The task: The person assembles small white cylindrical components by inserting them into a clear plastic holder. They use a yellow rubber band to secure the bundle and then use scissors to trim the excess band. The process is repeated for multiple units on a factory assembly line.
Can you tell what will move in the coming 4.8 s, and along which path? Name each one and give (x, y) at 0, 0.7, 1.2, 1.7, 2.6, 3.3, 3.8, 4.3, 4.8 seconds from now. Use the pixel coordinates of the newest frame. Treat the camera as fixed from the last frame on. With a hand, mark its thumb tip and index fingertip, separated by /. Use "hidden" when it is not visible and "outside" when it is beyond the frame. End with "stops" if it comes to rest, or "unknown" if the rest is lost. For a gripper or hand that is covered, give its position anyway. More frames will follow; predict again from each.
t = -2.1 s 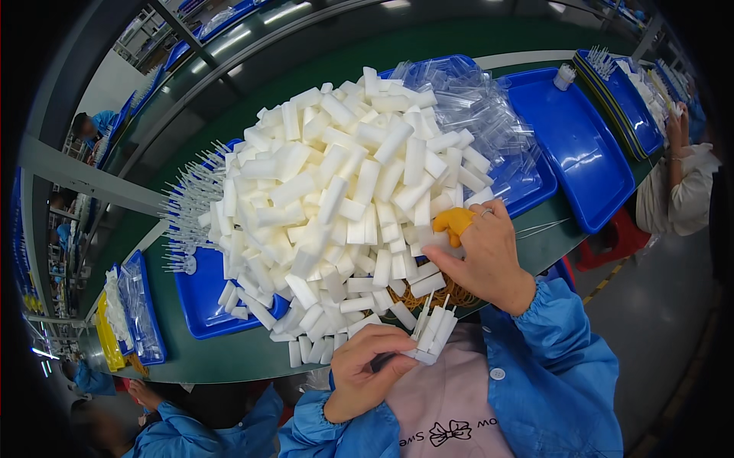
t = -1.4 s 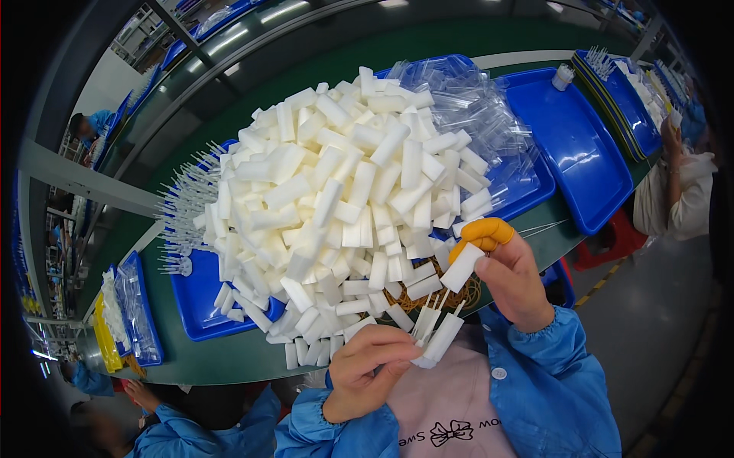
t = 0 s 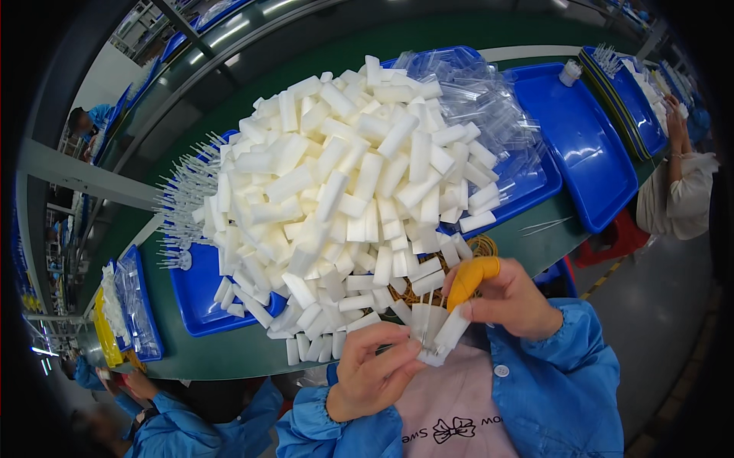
pronged plastic holder with white foam pieces: (434, 334) (428, 332) (432, 333) (450, 332) (463, 359) (435, 350) (439, 345) (410, 326) (404, 326)
white foam piece: (462, 246) (462, 246) (488, 253) (477, 282) hidden hidden hidden hidden hidden
left hand: (426, 361)/(410, 343) (409, 359)/(409, 345) (414, 359)/(417, 350) (429, 368)/(447, 357) (451, 384)/(443, 328) (437, 381)/(393, 317) (438, 385)/(389, 294) (405, 353)/(404, 301) (363, 323)/(388, 290)
right hand: (463, 308)/(457, 293) (470, 262)/(468, 231) (491, 258)/(495, 236) (483, 274)/(474, 247) (459, 351)/(458, 336) (448, 384)/(444, 314) (454, 373)/(448, 314) (540, 176)/(551, 142) (544, 177)/(549, 157)

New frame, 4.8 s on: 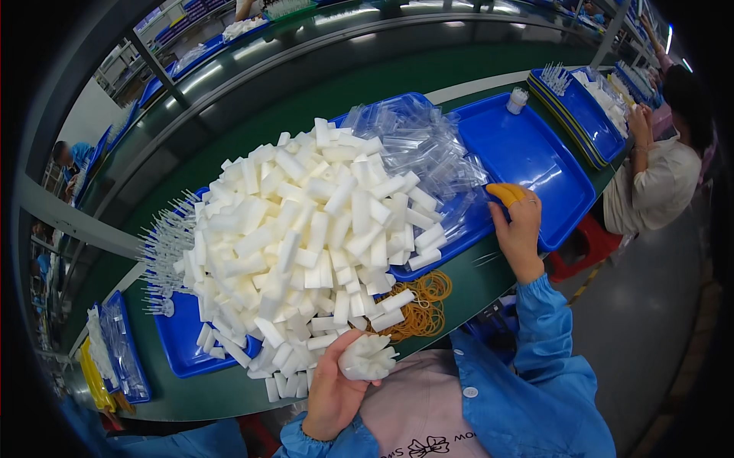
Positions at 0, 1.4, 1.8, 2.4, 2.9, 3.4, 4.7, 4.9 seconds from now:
clear plastic divider strip: (478, 197) (424, 343) (418, 356) (413, 356) (408, 349) (417, 340) hidden hidden
left hand: (328, 357)/(351, 328) (382, 381)/(359, 346) (389, 386)/(368, 355) (392, 384)/(380, 359) (386, 375)/(358, 349) (374, 388)/(353, 352) (375, 380)/(355, 352) (360, 379)/(340, 352)
right hand: (493, 207)/(496, 188) (439, 356)/(443, 317) (432, 370)/(429, 336) (428, 372)/(428, 333) (423, 354)/(415, 326) (439, 338)/(434, 317) (440, 314)/(434, 288) (473, 220)/(468, 211)

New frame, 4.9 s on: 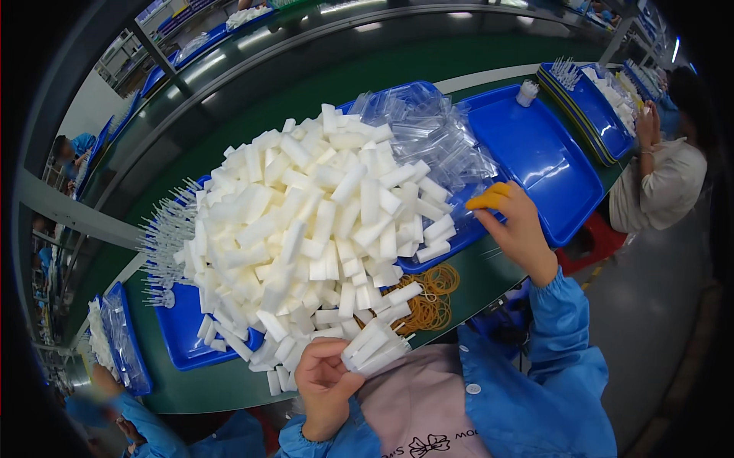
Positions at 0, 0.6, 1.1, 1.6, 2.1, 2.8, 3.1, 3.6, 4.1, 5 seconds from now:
pronged plastic holder with white foam pieces: (375, 349) (380, 346) (405, 350) (415, 348) (401, 342) (414, 358) (401, 344) (392, 344) (407, 346) (418, 348)
clear plastic divider strip: (464, 210) (493, 213) (457, 310) (450, 322) (445, 327) hidden hidden hidden hidden hidden
clear plastic divider strip: hidden hidden hidden hidden hidden hidden hidden (480, 193) (471, 305) (444, 333)
left hand: (364, 375)/(343, 347) (372, 375)/(349, 343) (402, 386)/(373, 355) (414, 382)/(396, 344) (402, 372)/(377, 336) (404, 389)/(384, 353) (387, 374)/(369, 339) (378, 373)/(358, 339) (402, 381)/(374, 353) (413, 380)/(407, 346)
right hand: (482, 213)/(476, 204) (493, 223)/(498, 198) (468, 310)/(473, 270) (457, 330)/(462, 288) (461, 331)/(457, 300) (441, 366)/(446, 346) (482, 269)/(472, 253) (496, 205)/(494, 188) (482, 300)/(473, 271) (455, 332)/(454, 301)

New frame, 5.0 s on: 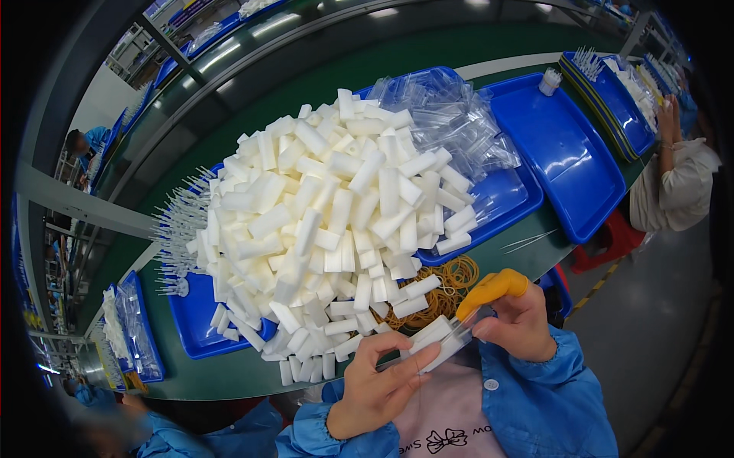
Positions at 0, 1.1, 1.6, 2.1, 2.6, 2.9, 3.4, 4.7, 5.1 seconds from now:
pronged plastic holder with white foam pieces: (434, 345) (435, 352) (410, 348) (431, 347) (438, 344) (439, 347) (423, 334) (409, 346) (414, 345)
clear plastic divider strip: hidden hidden (497, 200) (492, 314) (475, 321) (473, 331) (463, 321) hidden hidden
clear plastic divider strip: hidden hidden hidden hidden hidden hidden hidden (484, 209) (519, 218)
left hand: (427, 376)/(423, 343) (414, 387)/(397, 350) (394, 380)/(376, 345) (420, 380)/(398, 356) (428, 379)/(421, 350) (427, 381)/(436, 356) (410, 365)/(395, 326) (389, 379)/(375, 338) (394, 376)/(381, 338)
right hand: (473, 330)/(473, 298) (489, 311)/(486, 292) (510, 191)/(513, 191) (509, 296)/(511, 275) (490, 294)/(490, 281) (486, 313)/(488, 296) (475, 325)/(482, 291) (494, 210)/(501, 208) (539, 214)/(539, 202)

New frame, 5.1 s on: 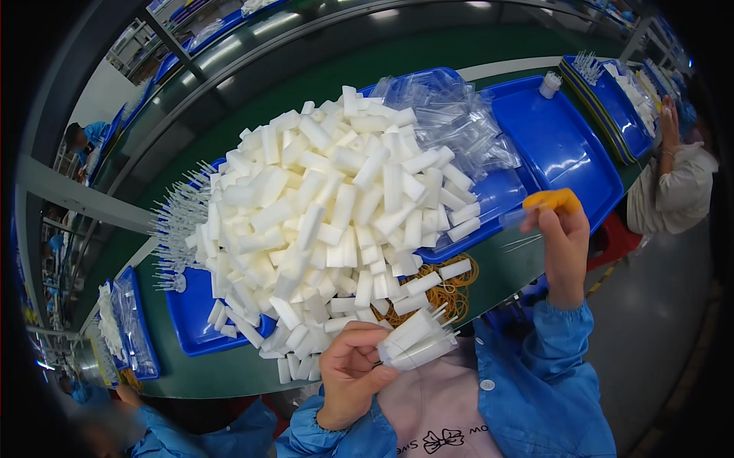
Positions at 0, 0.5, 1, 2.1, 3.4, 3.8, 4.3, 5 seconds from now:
pronged plastic holder with white foam pieces: (415, 341) (431, 350) (433, 351) (431, 339) (349, 358) (355, 358) (404, 368) (426, 351)
clear plastic divider strip: (518, 216) (489, 299) (486, 324) hidden hidden hidden hidden hidden
yellow rubber band: hidden hidden hidden hidden (447, 286) (465, 274) (447, 323) (407, 357)
left hand: (396, 373)/(382, 335) (412, 386)/(397, 345) (425, 384)/(407, 345) (425, 347)/(443, 312) (382, 375)/(367, 342) (391, 375)/(373, 342) (437, 364)/(423, 318) (444, 370)/(432, 295)
right hand: (539, 212)/(539, 201) (513, 299)/(527, 215) (505, 335)/(523, 260) (447, 388)/(448, 306) (463, 295)/(460, 285) (486, 275)/(487, 267) (465, 322)/(468, 311) (425, 393)/(414, 380)

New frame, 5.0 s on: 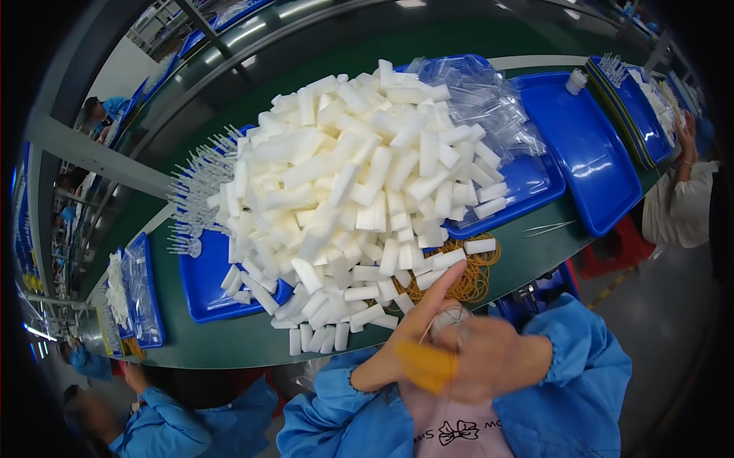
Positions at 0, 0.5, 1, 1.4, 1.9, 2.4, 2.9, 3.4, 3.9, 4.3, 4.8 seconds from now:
pronged plastic holder with white foam pieces: (447, 326) (386, 352) (450, 340) (427, 333) (426, 325) (433, 319) (446, 325) (443, 322) stops
yellow rubber band: (429, 330) (444, 355) hidden hidden hidden hidden hidden hidden hidden hidden hidden
metal tweezers: (550, 228) (550, 228) (550, 228) (544, 230) (575, 224) (568, 230) (525, 259) (508, 269) (507, 266) (519, 257) (512, 264)
left hand: (463, 348)/(457, 270) (428, 365)/(414, 330) (451, 350)/(439, 272) (424, 338)/(451, 279) (430, 350)/(455, 285) (451, 335)/(454, 286) (466, 347)/(464, 298) (470, 345)/(451, 284) (467, 339)/(449, 282) (462, 342)/(455, 290) (458, 341)/(449, 288)
right hand: (444, 369)/(435, 353) (526, 352)/(510, 337) (442, 355)/(432, 315) (543, 234)/(545, 221) (570, 225)/(577, 208) (555, 233)/(555, 227) (506, 278)/(489, 275) (487, 287)/(472, 282) (494, 281)/(478, 280) (507, 267)/(492, 266) (488, 290)/(474, 285)

